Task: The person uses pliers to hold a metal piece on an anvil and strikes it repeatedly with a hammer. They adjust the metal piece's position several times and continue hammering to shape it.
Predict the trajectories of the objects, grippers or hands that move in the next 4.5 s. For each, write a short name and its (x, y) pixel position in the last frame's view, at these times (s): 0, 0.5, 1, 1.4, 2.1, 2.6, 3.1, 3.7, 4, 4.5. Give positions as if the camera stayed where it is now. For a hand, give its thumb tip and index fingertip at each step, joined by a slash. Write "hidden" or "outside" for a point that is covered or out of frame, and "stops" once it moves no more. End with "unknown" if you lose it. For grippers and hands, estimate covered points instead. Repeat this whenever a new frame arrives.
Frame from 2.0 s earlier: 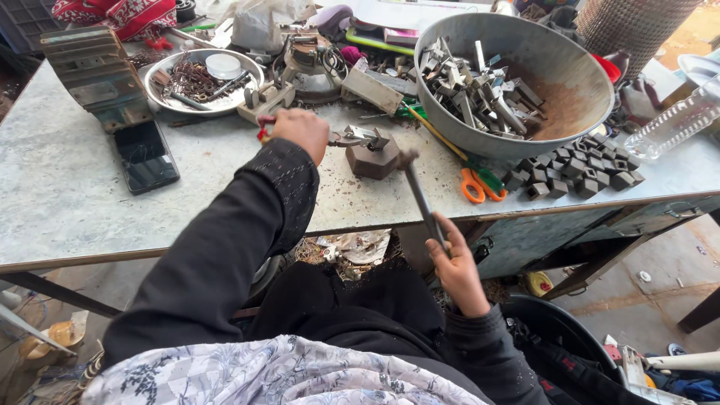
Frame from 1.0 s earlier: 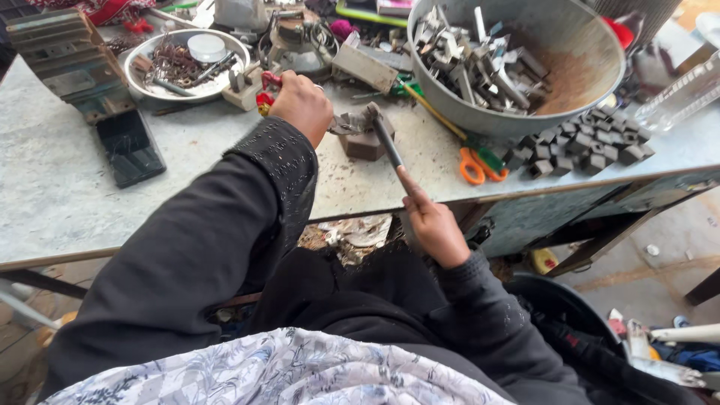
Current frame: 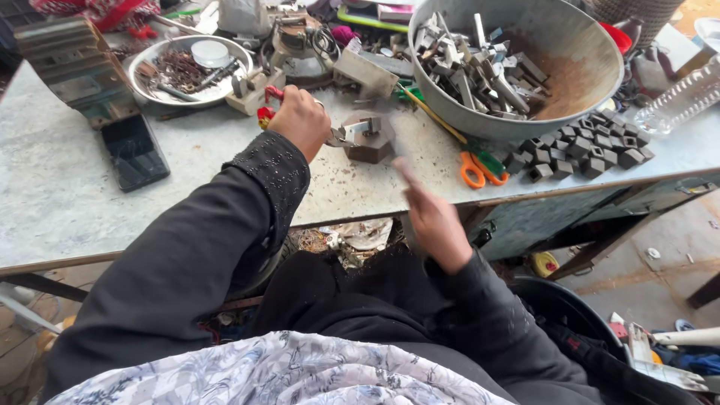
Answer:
claw hammer: (398, 158) (431, 170) (438, 179) (435, 181) (432, 181) stops
red-handled pliers: (308, 125) (298, 149) (283, 145) (282, 155) stops
metal strip with dark cube end: (360, 127) (349, 137) (340, 135) (337, 139) stops
left hand: (309, 123)/(302, 122) (295, 150)/(286, 148) (283, 147)/(274, 145) (282, 156)/(273, 152) stops
right hand: (414, 196)/(410, 159) (438, 216)/(444, 185) (441, 232)/(449, 201) (435, 236)/(445, 204) (431, 233)/(442, 202) (430, 232)/(442, 201) (429, 233)/(443, 202) (429, 233)/(442, 201) stops

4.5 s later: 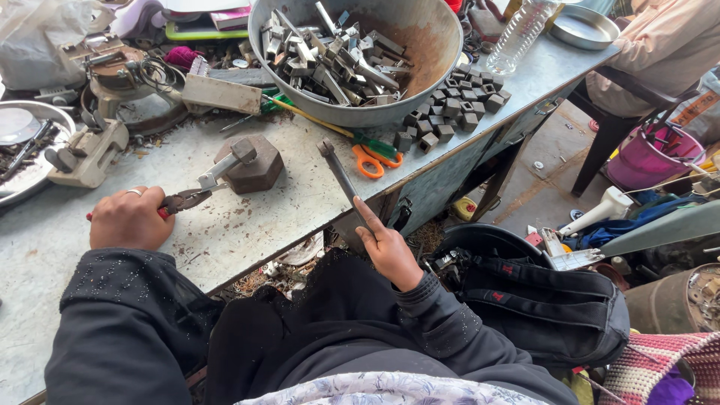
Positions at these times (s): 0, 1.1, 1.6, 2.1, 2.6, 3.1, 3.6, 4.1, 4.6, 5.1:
claw hammer: (342, 178) (343, 179) (346, 183) (352, 193) (347, 200) (323, 192) (274, 176) (422, 76) (346, 96) (311, 133)
red-handled pliers: (167, 206) (169, 206) (174, 200) (179, 197) (179, 197) (180, 197) (181, 196) (185, 197) (176, 193) (171, 193)
metal strip with dark cube end: (226, 164) (228, 165) (231, 161) (235, 157) (233, 156) (236, 158) (232, 161) (241, 160) (235, 155) (232, 156)
left hand: (169, 208)/(157, 207) (172, 208)/(158, 208) (166, 198)/(163, 201) (162, 196)/(165, 198) (161, 194)/(165, 197) (161, 191)/(164, 195) (161, 192)/(164, 195) (163, 192)/(165, 195) (155, 191)/(159, 194) (155, 191)/(157, 193)
right hand: (359, 233)/(360, 194) (360, 234)/(362, 195) (360, 237)/(363, 198) (368, 239)/(374, 217) (365, 241)/(366, 212) (356, 234)/(346, 206) (311, 210)/(304, 171) (362, 192)/(359, 159) (373, 177)/(368, 128) (351, 202)/(334, 165)

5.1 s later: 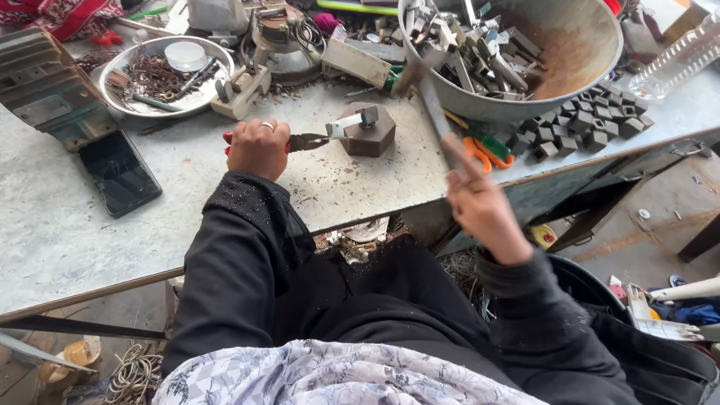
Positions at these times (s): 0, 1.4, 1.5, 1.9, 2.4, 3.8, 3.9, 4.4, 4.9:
claw hammer: (436, 115) (421, 119) (393, 143) (453, 84) (439, 119) (457, 159) (455, 160) (455, 155) (452, 151)
red-handled pliers: (292, 143) (295, 144) (296, 142) (293, 148) (293, 141) (273, 148) (270, 151) (269, 149) (264, 150)
metal strip with dark cube end: (351, 121) (356, 122) (349, 125) (355, 124) (352, 121) (330, 122) (328, 125) stops
left hand: (281, 137)/(282, 139) (282, 140)/(283, 141) (283, 141)/(281, 142) (280, 140)/(282, 141) (283, 139)/(279, 141) (273, 148)/(264, 153) (271, 149)/(263, 155) (271, 146)/(261, 159) (265, 156)/(259, 160)
right hand: (456, 192)/(448, 152) (426, 187)/(429, 142) (412, 194)/(408, 153) (439, 178)/(448, 134) (448, 186)/(455, 154) (454, 213)/(463, 176) stops

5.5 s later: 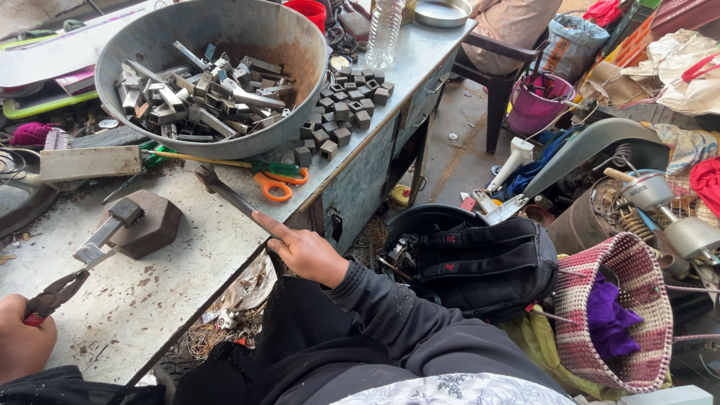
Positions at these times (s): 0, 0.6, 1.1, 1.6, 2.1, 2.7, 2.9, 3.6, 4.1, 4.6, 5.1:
claw hammer: (234, 198) (232, 198) (233, 199) (232, 199) (234, 201) (227, 216) (180, 217) (119, 260) (178, 189) (219, 189) (233, 199)
red-handled pliers: (41, 305) (40, 304) (39, 304) (37, 304) (41, 302) (52, 291) (50, 291) (47, 292) (49, 295) (31, 300) (32, 311)
metal strip with dark cube end: (107, 231) (105, 231) (106, 232) (104, 230) (101, 230) (106, 228) (107, 227) (105, 215) (115, 229) stops
left hand: (44, 317)/(35, 325) (35, 319)/(29, 330) (35, 318)/(28, 330) (37, 315)/(27, 326) (21, 308)/(17, 316) (17, 301)/(18, 304) (13, 303)/(17, 304) (12, 301)/(16, 303) (25, 303)/(22, 308) (66, 295)/(10, 318) (36, 306)/outside
right hand: (267, 245)/(257, 208) (267, 245)/(256, 209) (266, 245)/(256, 207) (265, 244)/(255, 207) (261, 246)/(249, 212) (253, 255)/(237, 225) (235, 270)/(211, 243) (188, 294)/(140, 279) (221, 240)/(203, 209) (251, 214)/(240, 195) (243, 288)/(223, 270)

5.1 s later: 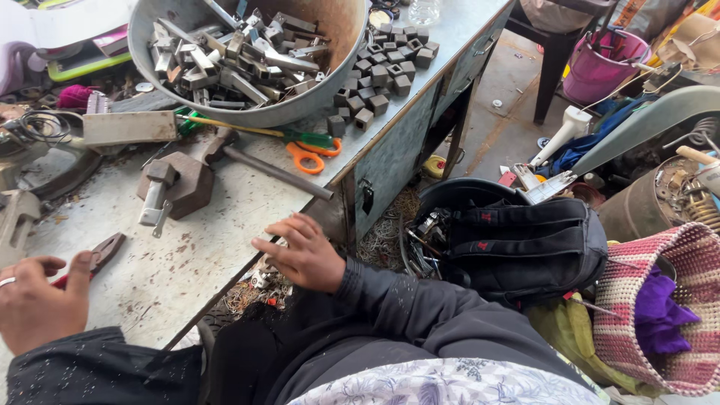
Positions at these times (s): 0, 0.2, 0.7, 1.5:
left hand: (88, 263)/(58, 282) (81, 271)/(60, 283) (112, 278)/(88, 289) (303, 352)/(284, 336)
right hand: (272, 258)/(253, 241) (282, 264)/(258, 244) (312, 304)/(302, 291) (317, 298)/(308, 285)

